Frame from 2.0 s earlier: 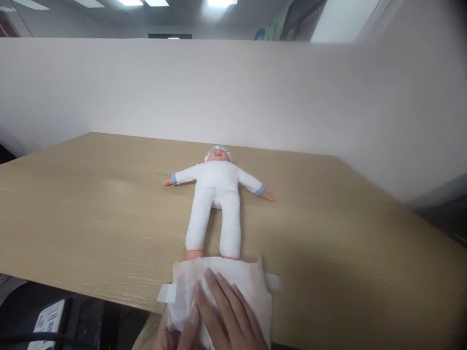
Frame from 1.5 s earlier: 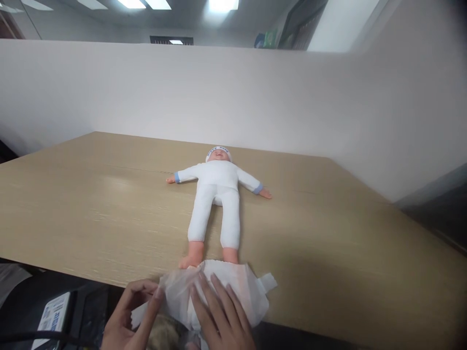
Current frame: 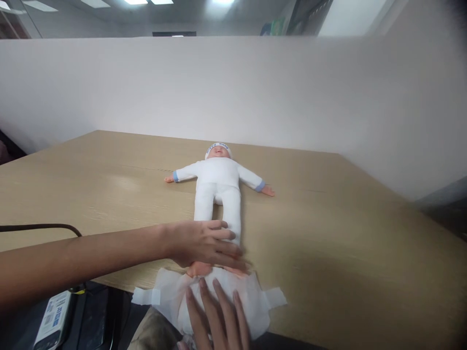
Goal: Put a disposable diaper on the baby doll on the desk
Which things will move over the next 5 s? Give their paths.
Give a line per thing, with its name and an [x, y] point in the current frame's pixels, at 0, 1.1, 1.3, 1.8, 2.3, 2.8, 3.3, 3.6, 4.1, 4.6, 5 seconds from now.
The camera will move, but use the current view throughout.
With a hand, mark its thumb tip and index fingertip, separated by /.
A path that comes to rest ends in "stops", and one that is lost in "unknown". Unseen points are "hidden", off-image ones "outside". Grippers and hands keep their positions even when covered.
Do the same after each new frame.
baby doll in white outfit: [218, 187] [217, 167] [214, 160] [220, 188] [223, 176] [221, 176] [221, 178] [219, 181] [224, 162] [217, 177] [216, 177]
white disposable diaper: hidden [209, 300] [207, 290] [210, 263] [212, 248] [214, 224] [211, 224] stops
left hand: [200, 258]/[243, 271] [244, 223]/[247, 213] [239, 210]/[244, 199] [253, 179]/[246, 175] [241, 149]/[242, 149] [236, 147]/[239, 146] [239, 148]/[240, 148] [239, 154]/[238, 151] [237, 162]/[238, 156] [235, 193]/[240, 179] [234, 194]/[237, 181]

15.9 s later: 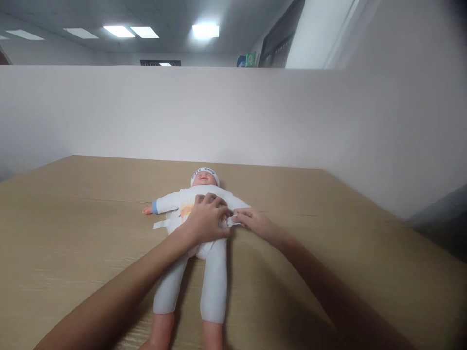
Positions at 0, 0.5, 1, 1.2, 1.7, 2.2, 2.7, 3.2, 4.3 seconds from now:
white disposable diaper: [202, 241] [199, 239] [200, 236] [199, 236] [200, 233] [200, 231] [201, 228] [199, 228] [204, 231]
left hand: [228, 229]/[228, 218] [229, 226]/[227, 194] [218, 219]/[226, 189] [217, 219]/[227, 194] [216, 213]/[227, 193] [211, 209]/[224, 186] [193, 204]/[199, 193] [162, 223]/[161, 219] [164, 216]/[165, 211]

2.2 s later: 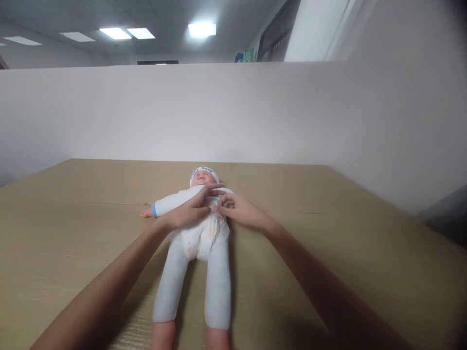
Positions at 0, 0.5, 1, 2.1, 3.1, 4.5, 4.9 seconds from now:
left hand: [212, 210]/[225, 186] [194, 206]/[199, 194] [162, 226]/[162, 221] [164, 219]/[165, 213] [164, 215]/[166, 214] [190, 212]/[192, 208] [188, 206]/[190, 208]
right hand: [211, 206]/[222, 210] [206, 209]/[221, 211] [207, 205]/[220, 205] [182, 205]/[180, 200] [184, 223]/[178, 224] [189, 225]/[180, 193] [185, 225]/[178, 194]

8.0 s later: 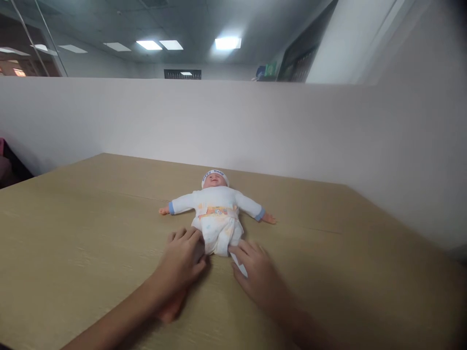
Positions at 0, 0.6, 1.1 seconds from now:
left hand: [203, 255]/[203, 247] [211, 245]/[203, 247] [211, 244]/[209, 232]
right hand: [239, 262]/[228, 257] [228, 254]/[223, 254] [228, 254]/[227, 246]

